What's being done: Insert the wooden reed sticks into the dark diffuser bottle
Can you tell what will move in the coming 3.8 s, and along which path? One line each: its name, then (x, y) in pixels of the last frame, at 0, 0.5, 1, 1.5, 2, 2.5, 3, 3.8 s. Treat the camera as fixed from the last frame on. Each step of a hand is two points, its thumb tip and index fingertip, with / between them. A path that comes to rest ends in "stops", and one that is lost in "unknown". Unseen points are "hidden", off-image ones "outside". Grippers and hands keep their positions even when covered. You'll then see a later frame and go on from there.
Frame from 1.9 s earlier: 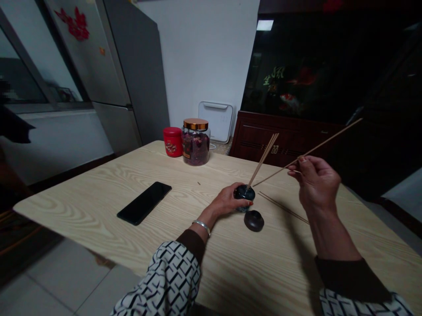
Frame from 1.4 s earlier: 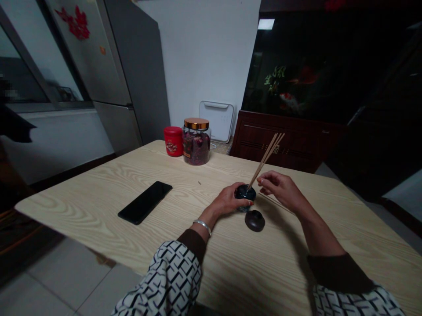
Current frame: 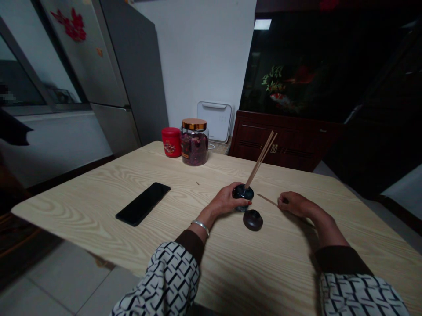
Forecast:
dark glass diffuser bottle: (243, 197) (244, 196) (243, 197) (244, 197) (243, 197) (243, 196) (242, 195) (245, 182)
bunch of wooden reed sticks: hidden hidden hidden hidden hidden hidden (261, 159) (262, 149)
wooden reed stick: (282, 207) (299, 155) (263, 166) (265, 167) (264, 165) hidden hidden hidden
wooden reed stick: hidden (281, 208) (281, 208) (285, 209) (297, 155) (265, 164) hidden hidden
left hand: (250, 204)/(247, 186) (251, 204)/(247, 186) (251, 204)/(247, 186) (251, 204)/(247, 186) (250, 204)/(247, 186) (251, 204)/(247, 186) (249, 209)/(246, 184) (237, 193)/(239, 185)
right hand: (282, 205)/(283, 206) (301, 153)/(305, 155) (265, 171)/(267, 173) (287, 211)/(286, 210) (292, 160)/(294, 159) (259, 173)/(261, 174) (245, 201)/(243, 188) (258, 185)/(261, 177)

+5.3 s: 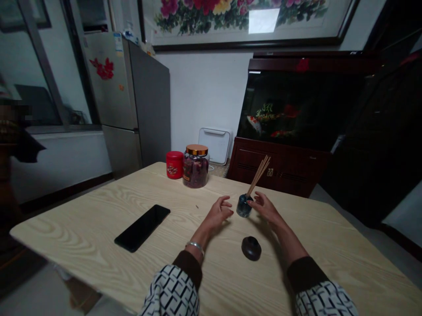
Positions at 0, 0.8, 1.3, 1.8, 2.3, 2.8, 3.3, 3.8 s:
dark glass diffuser bottle: (245, 206) (240, 216) stops
round dark brown bottle cap: (251, 248) (251, 248) (251, 248) (256, 234) (243, 200) (243, 202) stops
bunch of wooden reed sticks: (258, 176) (290, 164) (286, 242) stops
left hand: (233, 211)/(231, 197) (245, 225)/(240, 207) stops
right hand: (248, 199)/(253, 191) (268, 175)/(261, 182) (283, 241)/(286, 243) (251, 243)/(246, 224) (241, 202)/(248, 197) (240, 210)/(245, 189) (241, 213)/(251, 185) (245, 213)/(249, 189)

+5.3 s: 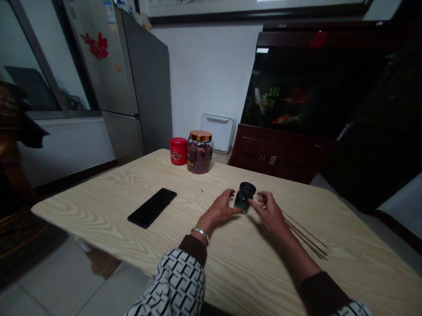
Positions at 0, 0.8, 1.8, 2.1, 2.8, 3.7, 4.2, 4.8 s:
dark glass diffuser bottle: (242, 202) (263, 217) (244, 198) stops
round dark brown bottle cap: (247, 189) (268, 198) (247, 186) (247, 188) (247, 187) (258, 172) (260, 228) (257, 228)
left hand: (242, 211)/(237, 195) (240, 120)/(238, 167) (253, 205)/(245, 190) stops
right hand: (250, 199)/(257, 194) (380, 125)/(343, 180) (238, 187)/(248, 184) (246, 197)/(237, 180) (243, 195)/(239, 180) (255, 182)/(255, 168) (258, 234)/(264, 224) (283, 221)/(284, 225)

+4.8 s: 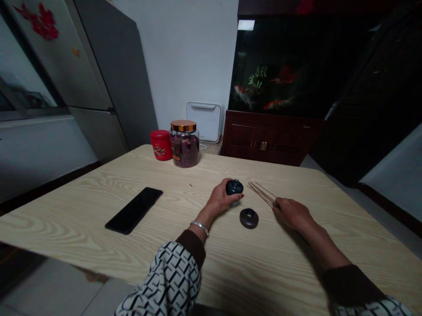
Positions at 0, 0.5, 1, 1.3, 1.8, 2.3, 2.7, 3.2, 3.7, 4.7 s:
wooden reed stick: hidden (275, 151) (260, 149) (248, 157) (250, 159) (250, 160) (250, 158) (251, 158) (249, 157) hidden
wooden reed stick: hidden hidden (285, 202) (285, 202) (284, 203) (281, 178) (273, 153) (259, 154) (249, 160) hidden
right hand: (276, 207)/(277, 211) (270, 158)/(270, 162) (252, 159)/(253, 162) (242, 170)/(244, 173) (282, 198)/(284, 196) (279, 177)/(283, 181) (271, 155)/(273, 155) (249, 165)/(253, 165) (273, 195)/(274, 196) (295, 147)/(298, 149)

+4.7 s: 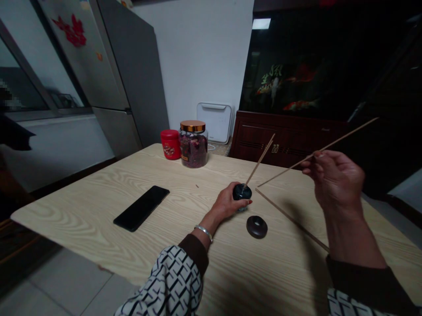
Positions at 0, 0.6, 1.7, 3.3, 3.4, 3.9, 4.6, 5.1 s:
wooden reed stick: (316, 153) (265, 163) (265, 162) (266, 162) (265, 162) (266, 162) (267, 164) hidden
wooden reed stick: hidden hidden hidden (281, 211) (280, 210) (289, 182) (270, 164) (268, 164)
right hand: (315, 152)/(319, 155) (257, 170)/(259, 173) (278, 203)/(278, 203) (277, 206)/(277, 207) (277, 207)/(276, 207) (287, 176)/(287, 173) (267, 166)/(271, 165) (280, 206)/(280, 206)

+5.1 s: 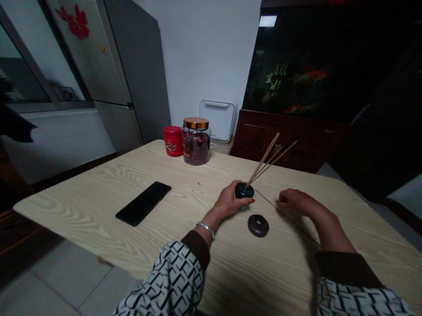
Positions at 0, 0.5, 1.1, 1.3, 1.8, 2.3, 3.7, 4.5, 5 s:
dark glass diffuser bottle: (244, 195) (245, 194) (245, 194) (245, 194) (245, 194) (246, 188) (263, 186) (249, 181) (245, 192)
bunch of wooden reed sticks: hidden hidden hidden hidden hidden (268, 156) (285, 145) (267, 149) (267, 157)
wooden reed stick: (290, 219) (285, 200) (305, 152) (296, 153) (267, 159) hidden hidden hidden hidden
left hand: (254, 202)/(246, 185) (255, 201)/(247, 185) (255, 202)/(246, 185) (255, 202)/(246, 185) (254, 202)/(246, 184) (250, 204)/(235, 175) (246, 176)/(234, 132) (241, 188)/(237, 176) (254, 205)/(247, 182)
right hand: (282, 205)/(282, 206) (282, 196)/(283, 200) (294, 158)/(297, 160) (285, 160)/(287, 162) (254, 178)/(257, 179) (247, 188)/(249, 178) (383, 172)/(360, 122) (247, 179)/(252, 172) (245, 176)/(242, 179)

